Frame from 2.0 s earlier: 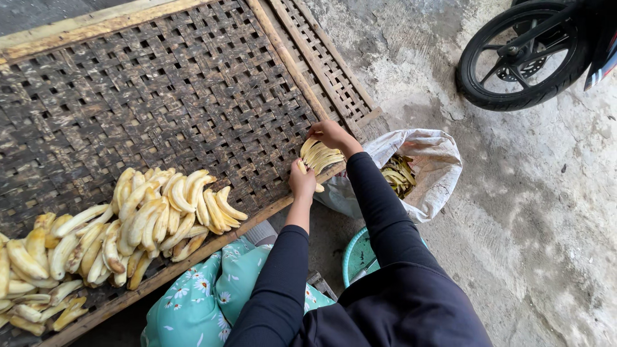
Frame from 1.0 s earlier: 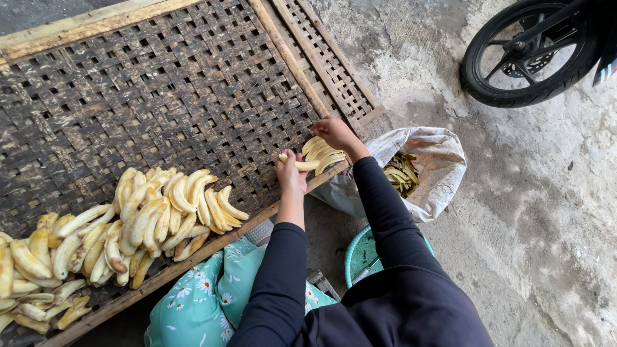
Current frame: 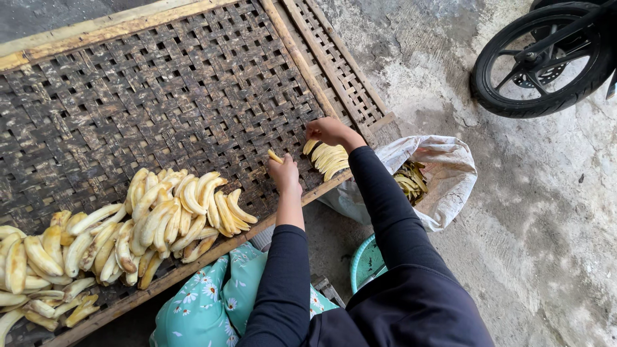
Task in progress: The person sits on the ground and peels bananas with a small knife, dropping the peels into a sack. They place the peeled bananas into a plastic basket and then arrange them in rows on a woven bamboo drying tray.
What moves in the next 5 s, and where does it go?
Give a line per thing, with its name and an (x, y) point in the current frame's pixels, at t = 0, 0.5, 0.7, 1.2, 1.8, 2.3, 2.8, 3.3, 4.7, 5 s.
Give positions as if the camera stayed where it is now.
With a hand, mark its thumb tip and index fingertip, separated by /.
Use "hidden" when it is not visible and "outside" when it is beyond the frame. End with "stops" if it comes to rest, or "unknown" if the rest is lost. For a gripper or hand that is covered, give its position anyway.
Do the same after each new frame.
peeled banana slice: (276, 157) (302, 149) (303, 148) (313, 135) (315, 133) (315, 133) (315, 133) (315, 133) hidden hidden
handful of peeled banana slices: hidden hidden hidden hidden hidden (220, 195) (231, 185) (265, 161) (304, 151) (301, 152)
left hand: (286, 153)/(284, 156) (302, 155)/(293, 150) (302, 156)/(291, 149) (321, 163)/(308, 149) (278, 122)/(265, 101) (162, 172)/(148, 156) (199, 161)/(193, 151) (259, 154)/(273, 146) (321, 152)/(308, 149) (316, 153)/(303, 153)
right hand: (307, 138)/(304, 136) (307, 136)/(301, 134) (302, 139)/(299, 138) (318, 129)/(314, 125) (231, 216)/(244, 179) (218, 220)/(206, 193) (222, 187)/(220, 169) (271, 161)/(273, 151) (315, 121)/(312, 119) (312, 127)/(306, 122)

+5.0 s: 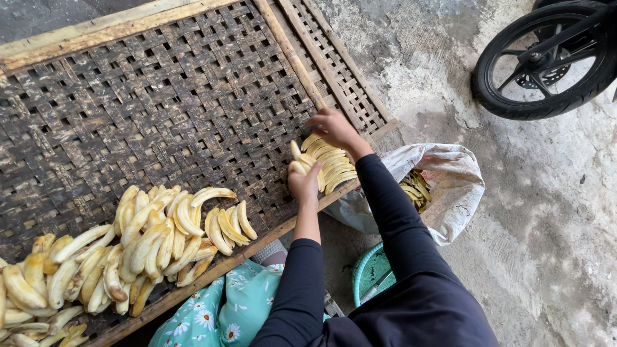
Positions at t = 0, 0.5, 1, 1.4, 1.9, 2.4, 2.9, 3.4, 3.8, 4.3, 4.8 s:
handful of peeled banana slices: (302, 160) (275, 159) (282, 159) (296, 150) (285, 146) (284, 139) (259, 148) (266, 147) (271, 146) (269, 153) (276, 155)
peeled banana slice: hidden hidden hidden hidden hidden hidden (292, 128) (306, 123) (306, 123) (306, 123) hidden
left hand: (318, 162)/(303, 161) (281, 151)/(275, 148) (308, 160)/(289, 162) (315, 157)/(299, 158) (301, 147)/(292, 150) (290, 136)/(289, 134) (266, 138)/(258, 138) (271, 137)/(266, 138) (269, 138)/(267, 127) (272, 143)/(266, 139) (278, 144)/(273, 139)
right hand: (313, 134)/(307, 129) (292, 149)/(286, 138) (301, 133)/(297, 132) (306, 131)/(304, 128) (324, 138)/(324, 130) (301, 129)/(296, 119) (301, 118)/(301, 115) (311, 114)/(312, 106) (276, 138)/(273, 144) (307, 110)/(304, 109) (294, 124)/(292, 120)

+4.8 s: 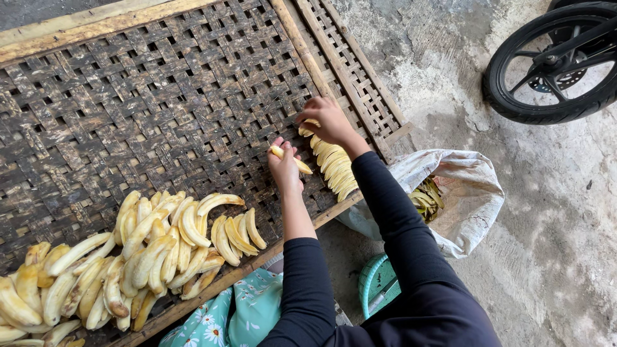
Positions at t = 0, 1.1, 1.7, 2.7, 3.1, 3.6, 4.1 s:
handful of peeled banana slices: (290, 160) (257, 163) (228, 173) (269, 152) (304, 103) stops
peeled banana piece: hidden (269, 138) (254, 117) hidden hidden hidden hidden
curved peeled banana: (221, 200) (221, 200) (221, 200) (221, 200) (221, 200) (221, 200) (232, 180)
left hand: (288, 145)/(282, 139) (238, 154)/(234, 149) (214, 164)/(205, 162) (249, 153)/(252, 139) (247, 145)/(235, 138) (282, 119)/(271, 104) (220, 128)/(193, 114)
right hand: (306, 125)/(303, 121) (271, 127)/(272, 111) (258, 126)/(259, 120) (293, 144)/(290, 133) (315, 89)/(314, 89) (252, 165)/(249, 148) (219, 164)/(220, 164)

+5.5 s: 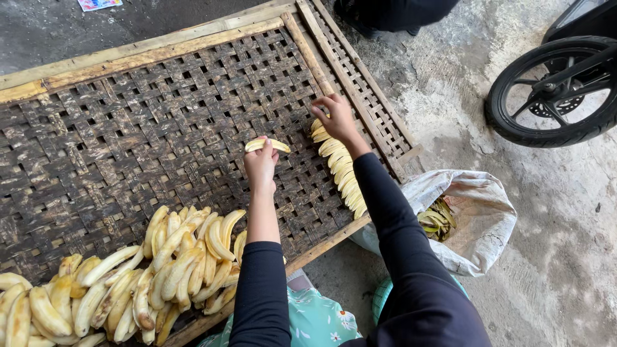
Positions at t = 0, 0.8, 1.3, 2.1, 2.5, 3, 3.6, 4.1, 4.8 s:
curved peeled banana: (268, 145) (316, 113) (319, 114) (319, 114) (319, 114) (319, 114) hidden hidden hidden
peeled banana: hidden (267, 245) (267, 245) (272, 228) (286, 229) (278, 175) (253, 153) (260, 151) (307, 103)
left hand: (267, 141)/(267, 138) (227, 122)/(216, 118) (147, 120)/(131, 107) (163, 138)/(152, 126) (252, 158)/(251, 175) (275, 159)/(279, 158) (254, 150)/(257, 140) (261, 149)/(255, 136) (260, 165)/(262, 147)
right hand: (309, 110)/(312, 105) (331, 105)/(315, 102) (254, 271)/(259, 218) (269, 244)/(263, 211) (281, 218)/(289, 191) (273, 168)/(276, 148) (308, 105)/(305, 103) (317, 99)/(316, 93) (315, 90)/(313, 89)

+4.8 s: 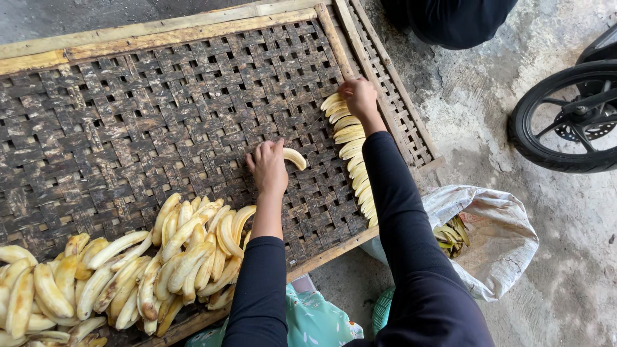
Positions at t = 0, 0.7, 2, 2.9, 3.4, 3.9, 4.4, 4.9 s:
peeled banana: (332, 100) (344, 96) hidden hidden hidden hidden hidden hidden
curved peeled banana: (294, 156) (267, 136) (269, 130) (323, 88) (324, 90) (324, 90) (324, 90) hidden
peeled banana slice: hidden (304, 101) (330, 94) hidden hidden hidden hidden hidden
peeled banana: (252, 261) (252, 261) (252, 261) (252, 261) (252, 261) (262, 268) (298, 158) (247, 135)
left hand: (276, 159)/(280, 141) (264, 137)/(259, 133) (265, 133)/(261, 127) (214, 106)/(203, 96) (11, 141)/outside (134, 105)/(115, 88) (263, 120)/(265, 137) (262, 129)/(257, 132)
right hand: (341, 87)/(339, 87) (304, 106)/(300, 102) (331, 88)/(333, 84) (331, 81)/(332, 74) (269, 244)/(246, 235) (267, 256)/(259, 248) (300, 149)/(292, 144) (312, 78)/(309, 76)

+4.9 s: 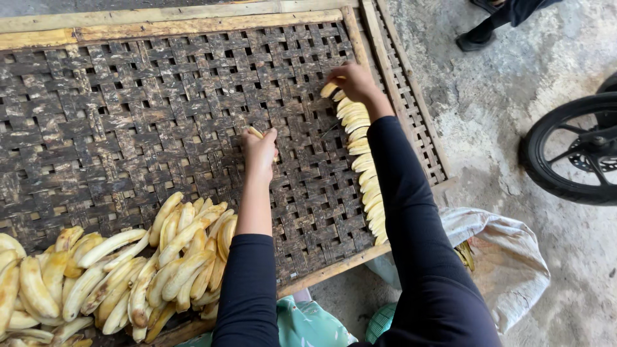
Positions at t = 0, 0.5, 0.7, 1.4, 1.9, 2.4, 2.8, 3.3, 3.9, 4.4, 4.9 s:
peeled banana: (258, 136) (289, 120) (296, 120) (340, 75) (340, 75) (340, 75) hidden hidden hidden hidden hidden
curved peeled banana: (245, 224) (245, 224) (245, 224) (245, 224) (252, 223) (288, 114) (256, 127) (262, 119) (309, 67) (335, 56) (343, 53)
curved peeled banana: (296, 181) (296, 181) (296, 181) (296, 181) (296, 181) (296, 181) (296, 181) (296, 181) (296, 181) (296, 149) (279, 104)
left hand: (273, 130)/(267, 132) (288, 124)/(275, 107) (291, 118)/(271, 105) (161, 202)/(140, 184) (220, 172)/(210, 157) (277, 121)/(279, 122) (252, 114)/(259, 109) (255, 105)/(267, 97) (317, 169)/(282, 135) (293, 171)/(293, 166) (274, 117)/(271, 114)
right hand: (330, 81)/(327, 79) (315, 94)/(307, 85) (307, 100)/(299, 100) (263, 224)/(238, 202) (255, 225)/(245, 214) (286, 123)/(286, 124) (332, 55)/(330, 52) (346, 56)/(344, 52) (323, 59)/(316, 59) (339, 46)/(336, 43) (281, 114)/(278, 111)

